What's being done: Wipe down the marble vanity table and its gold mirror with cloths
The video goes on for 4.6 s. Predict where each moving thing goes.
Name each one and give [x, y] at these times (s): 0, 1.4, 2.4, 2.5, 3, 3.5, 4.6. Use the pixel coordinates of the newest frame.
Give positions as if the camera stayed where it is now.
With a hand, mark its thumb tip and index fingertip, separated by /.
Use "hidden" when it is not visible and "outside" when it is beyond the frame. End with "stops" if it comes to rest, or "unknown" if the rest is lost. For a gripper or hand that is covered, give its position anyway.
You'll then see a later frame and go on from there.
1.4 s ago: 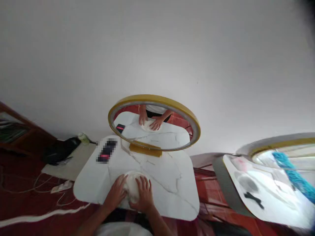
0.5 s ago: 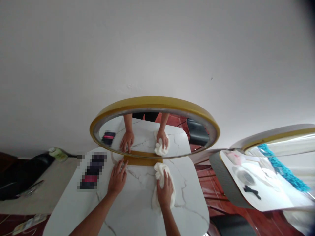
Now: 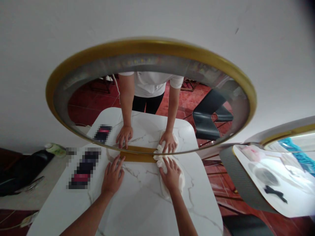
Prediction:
white cloth: [170, 176] [173, 176] [170, 176] [168, 177] [170, 178] [167, 178] [166, 180]
right hand: [163, 167]/[164, 158] [165, 168]/[167, 158] [162, 170]/[163, 159] [160, 172]/[161, 161] [163, 172]/[164, 161] [159, 173]/[160, 161] [159, 180]/[157, 167]

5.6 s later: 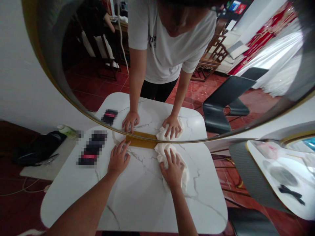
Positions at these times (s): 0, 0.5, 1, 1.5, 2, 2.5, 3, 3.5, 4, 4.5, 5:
white cloth: [173, 166] [160, 164] [147, 161] [169, 165] [166, 165] [146, 161] [155, 163] [171, 166] [157, 163] [144, 161] [162, 165]
right hand: [165, 163]/[166, 150] [149, 161]/[153, 149] [135, 160]/[138, 148] [160, 161]/[163, 150] [156, 162]/[159, 150] [134, 160]/[137, 148] [146, 160]/[148, 149] [163, 160]/[165, 150] [148, 160]/[151, 149] [133, 159]/[136, 147] [154, 160]/[156, 149]

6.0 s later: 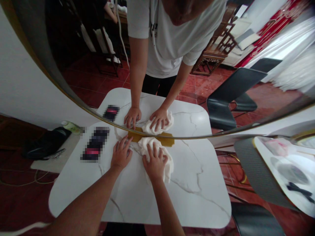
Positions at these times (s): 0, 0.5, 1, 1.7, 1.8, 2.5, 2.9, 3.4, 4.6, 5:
white cloth: [157, 159] [148, 157] [167, 160] [169, 161] [166, 160] [149, 156] [167, 160] [177, 162] stops
right hand: [147, 156]/[149, 144] [136, 155]/[139, 143] [158, 156]/[160, 145] [160, 156]/[162, 145] [156, 156]/[159, 144] [138, 154]/[141, 143] [157, 156]/[160, 145] [167, 157]/[170, 145] [167, 162]/[170, 149] [167, 160]/[170, 148]

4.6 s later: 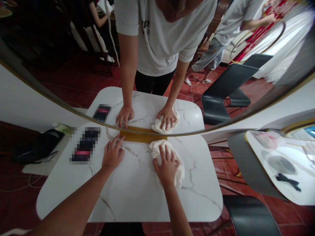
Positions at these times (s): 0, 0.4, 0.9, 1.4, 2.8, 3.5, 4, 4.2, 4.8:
white cloth: [167, 163] [167, 161] [168, 157] [166, 159] [131, 154] [131, 158] [133, 162] [130, 156] [129, 162]
right hand: [158, 159]/[161, 146] [158, 158]/[162, 145] [159, 149]/[163, 138] [157, 153]/[161, 141] [119, 154]/[123, 139] [122, 156]/[124, 141] [124, 159]/[126, 145] [120, 152]/[122, 139] [120, 158]/[122, 145]

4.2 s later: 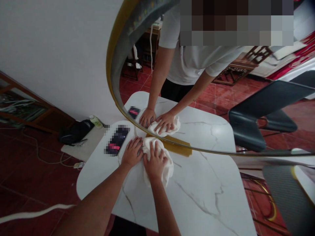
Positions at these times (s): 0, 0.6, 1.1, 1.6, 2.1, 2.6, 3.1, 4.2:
white cloth: [157, 161] [157, 167] [158, 165] [157, 159] [161, 173] [158, 158] [160, 168] [158, 159]
right hand: [148, 154]/[152, 142] [148, 160]/[151, 148] [149, 158]/[152, 146] [148, 153]/[152, 141] [152, 167]/[154, 155] [149, 151]/[152, 140] [151, 162]/[154, 150] [149, 153]/[152, 143]

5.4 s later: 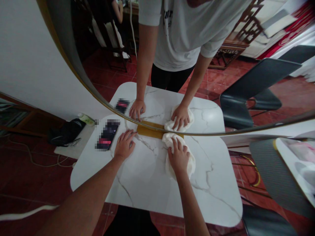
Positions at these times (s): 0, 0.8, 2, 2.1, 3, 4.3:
white cloth: [179, 156] [154, 149] [186, 158] [187, 159] [190, 160] [190, 157]
left hand: [132, 141]/[137, 133] [133, 141]/[136, 133] [159, 149]/[166, 140] [164, 148]/[170, 139] stops
right hand: [172, 148]/[174, 138] [145, 143]/[146, 133] [177, 150]/[179, 140] [178, 150]/[179, 140] [182, 153]/[181, 141] [182, 147]/[183, 136]

